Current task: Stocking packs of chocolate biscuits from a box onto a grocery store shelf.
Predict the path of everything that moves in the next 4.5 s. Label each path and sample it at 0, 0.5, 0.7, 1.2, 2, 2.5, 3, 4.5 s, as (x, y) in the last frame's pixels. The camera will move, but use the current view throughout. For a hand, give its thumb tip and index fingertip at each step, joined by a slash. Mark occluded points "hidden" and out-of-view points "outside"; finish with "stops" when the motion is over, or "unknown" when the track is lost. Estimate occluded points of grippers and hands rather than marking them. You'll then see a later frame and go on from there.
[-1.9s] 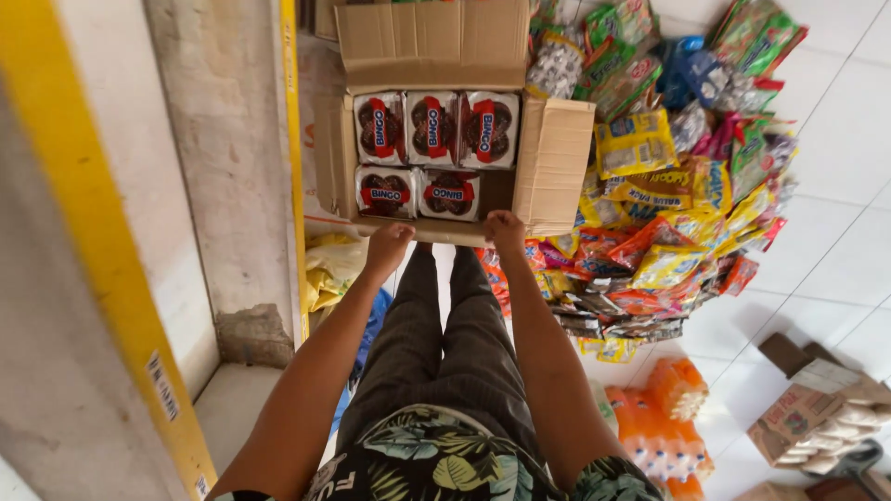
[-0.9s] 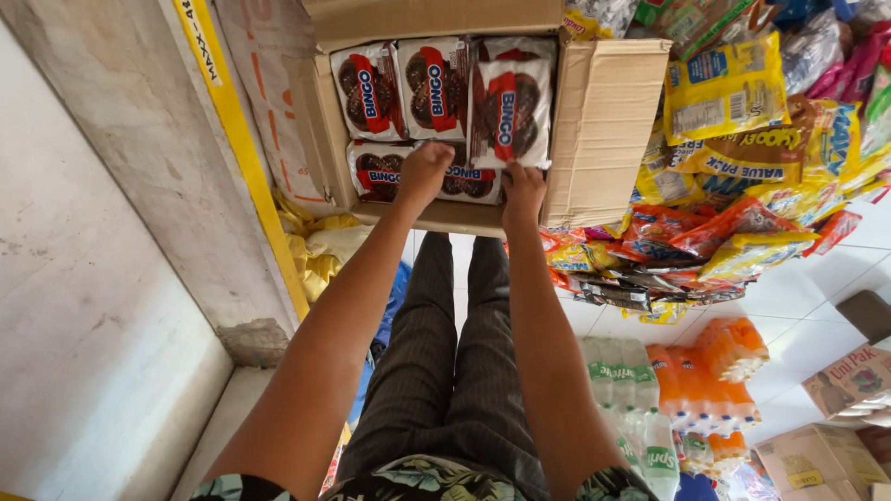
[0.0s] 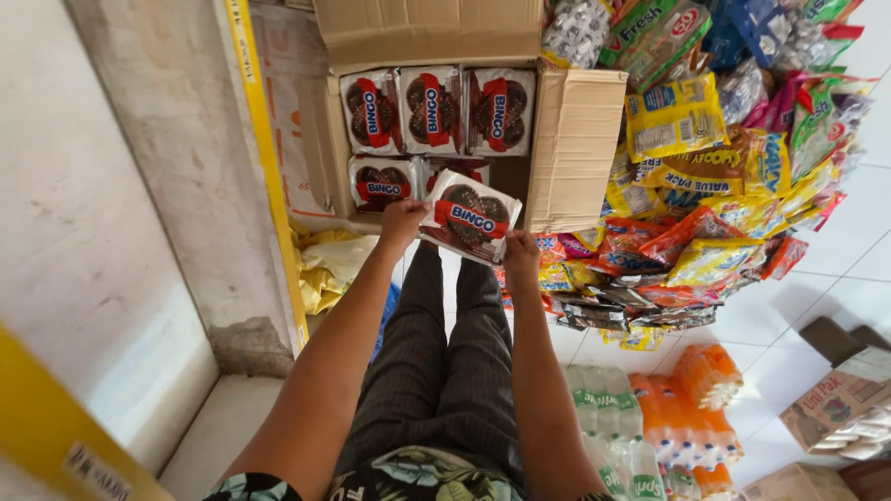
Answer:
white and red Bingo biscuit pack: (471, 218) (409, 242) outside hidden hidden hidden hidden hidden
left hand: (429, 205)/(428, 210) (286, 265)/(287, 253) unknown
right hand: (510, 232)/(508, 234) (535, 241)/(532, 236) outside unknown

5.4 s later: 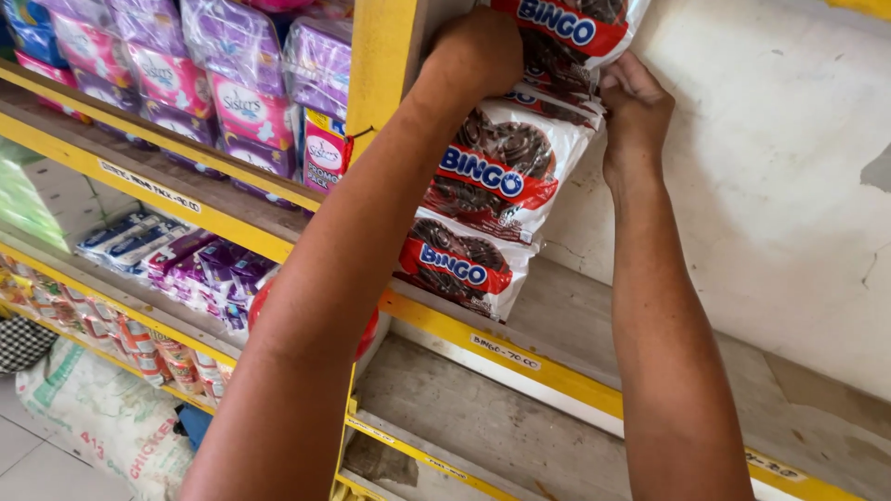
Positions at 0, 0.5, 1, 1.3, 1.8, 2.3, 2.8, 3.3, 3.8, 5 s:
right hand: (607, 79)/(614, 47) (626, 217)/(630, 201) (583, 351)/(600, 336) outside outside outside outside outside outside outside

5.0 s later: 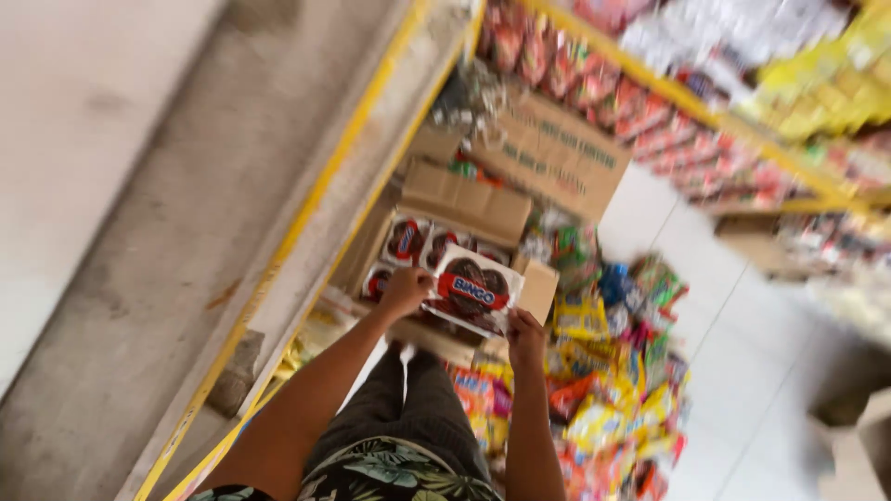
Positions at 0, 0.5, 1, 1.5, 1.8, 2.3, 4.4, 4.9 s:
white and red Bingo biscuit pack: (475, 291) (492, 207) hidden hidden hidden hidden hidden hidden
left hand: (432, 280)/(432, 280) (248, 401)/(258, 382) unknown
right hand: (512, 311)/(511, 309) (564, 284)/(578, 287) unknown

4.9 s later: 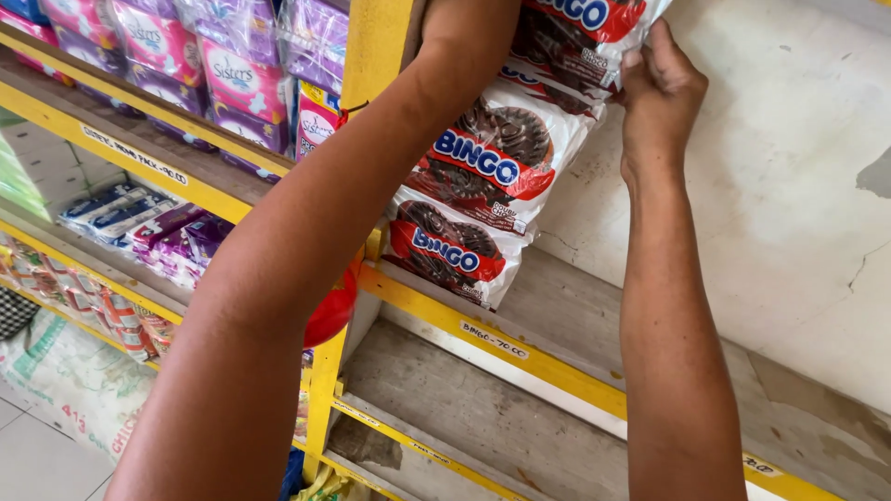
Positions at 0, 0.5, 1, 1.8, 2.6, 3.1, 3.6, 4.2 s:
white and red Bingo biscuit pack: (578, 17) (575, 57) hidden hidden hidden hidden hidden hidden
right hand: (628, 53)/(650, 14) (606, 82)/(643, 28) (663, 252)/(665, 246) outside outside outside outside outside

